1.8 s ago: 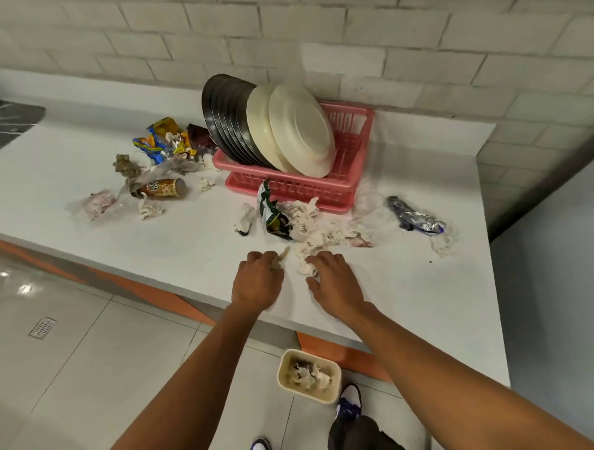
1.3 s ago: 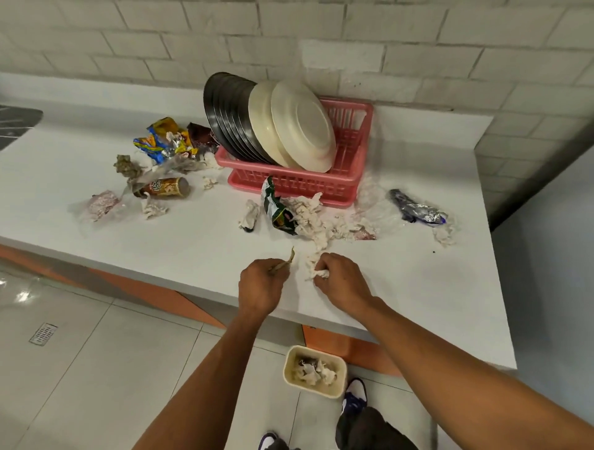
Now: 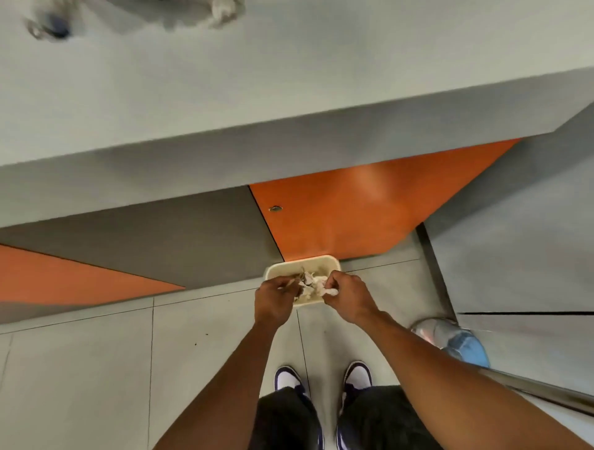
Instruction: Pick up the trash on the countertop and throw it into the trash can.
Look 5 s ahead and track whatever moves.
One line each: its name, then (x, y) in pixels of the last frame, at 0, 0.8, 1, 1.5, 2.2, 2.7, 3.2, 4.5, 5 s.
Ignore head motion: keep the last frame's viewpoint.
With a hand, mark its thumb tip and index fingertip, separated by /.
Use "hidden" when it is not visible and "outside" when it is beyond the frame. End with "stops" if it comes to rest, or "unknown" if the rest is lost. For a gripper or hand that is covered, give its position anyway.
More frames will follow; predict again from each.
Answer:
left hand: (297, 283)/(300, 289) (300, 292)/(302, 284) (313, 289)/(318, 280) (263, 55)/(284, 12) outside outside outside outside outside
right hand: (324, 299)/(327, 291) (327, 284)/(323, 271) (337, 278)/(332, 264) (373, 86)/(357, 39) outside outside outside outside outside

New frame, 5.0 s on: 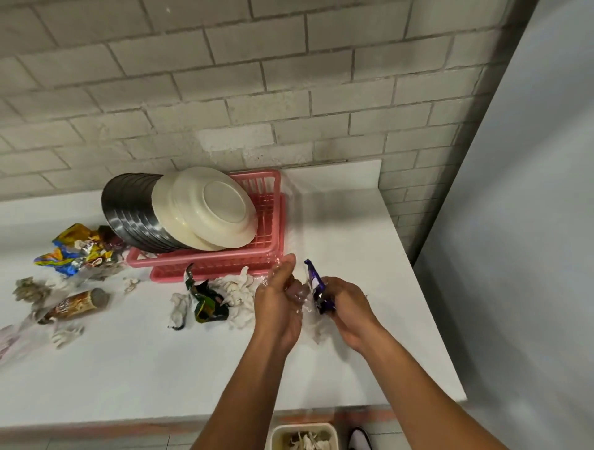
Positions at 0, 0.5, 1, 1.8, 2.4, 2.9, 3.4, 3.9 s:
purple and silver foil wrapper: (319, 290) outside outside outside outside outside stops
clear plastic wrapper with pink patch: (291, 286) (189, 447) outside hidden hidden hidden hidden hidden
left hand: (297, 260)/(293, 265) (165, 377)/(181, 395) outside outside outside/(301, 447) outside outside outside
right hand: (324, 298)/(313, 292) (209, 416)/(193, 421) outside outside (302, 443)/(301, 443) outside outside/(310, 444) outside

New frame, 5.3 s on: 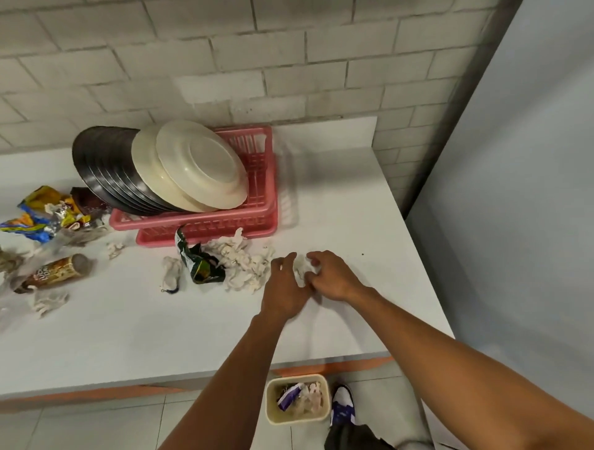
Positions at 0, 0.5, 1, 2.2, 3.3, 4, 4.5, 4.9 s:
small white tissue wad: (303, 267) (297, 273) (300, 287) (306, 272) (302, 431) (297, 390) hidden hidden
white tissue scrap: (265, 255) (265, 255) (265, 255) (270, 236) (261, 449) hidden hidden hidden
left hand: (312, 284)/(297, 256) (299, 279)/(299, 271) (286, 291)/(280, 277) (274, 225)/(272, 223) (259, 437)/(261, 435) (282, 395)/(283, 395) (280, 408)/(285, 407) (263, 441)/(268, 432)
right hand: (308, 275)/(308, 259) (298, 263)/(293, 279) (302, 283)/(295, 280) (305, 265)/(296, 265) (296, 440)/(292, 427) (299, 397)/(292, 388) (304, 405)/(299, 395) (286, 416)/(279, 405)

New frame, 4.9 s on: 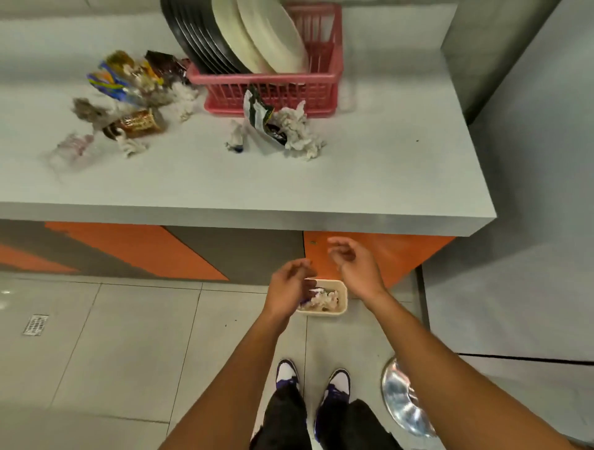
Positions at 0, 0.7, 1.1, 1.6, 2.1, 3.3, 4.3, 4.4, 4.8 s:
green and white snack bag: (264, 119) (264, 119) (261, 114) (259, 108) (251, 119) (319, 203) (310, 289) (314, 286) (330, 300)
white tissue with dark blue tip: (236, 136) (236, 136) (236, 136) (237, 133) (194, 132) hidden (308, 295) (312, 293) hidden
left hand: (308, 265)/(312, 263) (220, 191)/(220, 183) (235, 146)/(214, 118) (228, 137)/(233, 125) (192, 140)/(197, 132) (283, 225)/(305, 194) (304, 296)/(304, 285) (306, 292)/(305, 282) (322, 303)/(329, 294)
right hand: (330, 250)/(326, 239) (271, 163)/(280, 151) (251, 135)/(275, 118) (256, 111)/(262, 108) (256, 108)/(251, 111) (307, 193)/(299, 193) (325, 312)/(331, 318) (331, 314)/(336, 320) (334, 304)/(350, 305)

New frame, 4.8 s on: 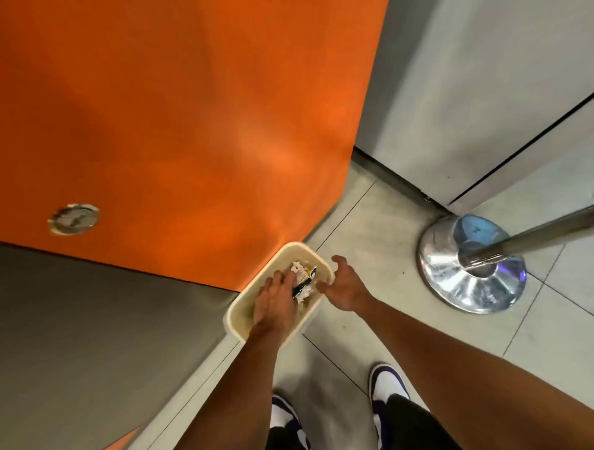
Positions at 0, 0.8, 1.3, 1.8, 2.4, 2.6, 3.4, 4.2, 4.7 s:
green and white snack bag: (303, 281) (292, 294) stops
left hand: (299, 301)/(294, 277) (286, 297)/(285, 280) (232, 337)/(305, 323) unknown
right hand: (316, 283)/(333, 259) (326, 278)/(345, 255) (296, 262)/(250, 276) unknown

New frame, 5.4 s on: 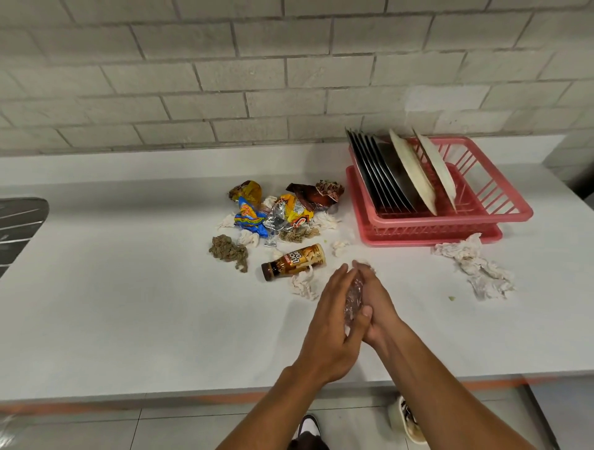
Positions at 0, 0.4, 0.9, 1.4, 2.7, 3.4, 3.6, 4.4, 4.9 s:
clear plastic bag with red print: (354, 299) (354, 287) (393, 284) (368, 287) (399, 286) (353, 270) (350, 269) (376, 282) (556, 394)
twisted white tissue: (303, 284) (303, 284) (303, 284) (307, 295) (380, 305) (337, 295) (335, 294) (355, 306) (545, 425)
tiny white tissue piece: (340, 248) (340, 248) (340, 248) (340, 248) (356, 242) hidden hidden hidden hidden
crumpled brown paper wad: (228, 251) (228, 251) (228, 251) (228, 251) (228, 251) (228, 251) (230, 251) (236, 256) (427, 350)
left hand: (365, 303)/(354, 268) (351, 295)/(346, 262) (308, 297)/(301, 274) (309, 295)/(312, 285) (348, 242)/(356, 235) (295, 276)/(300, 267) (244, 256)/(225, 239) (234, 257)/(233, 257) (463, 361)/(457, 352)
right hand: (354, 260)/(336, 275) (349, 258)/(325, 272) (361, 289)/(383, 298) (343, 294)/(341, 285) (374, 272)/(374, 295) (325, 273)/(326, 277) (322, 273)/(322, 274) (346, 294)/(344, 283) (523, 377)/(534, 412)

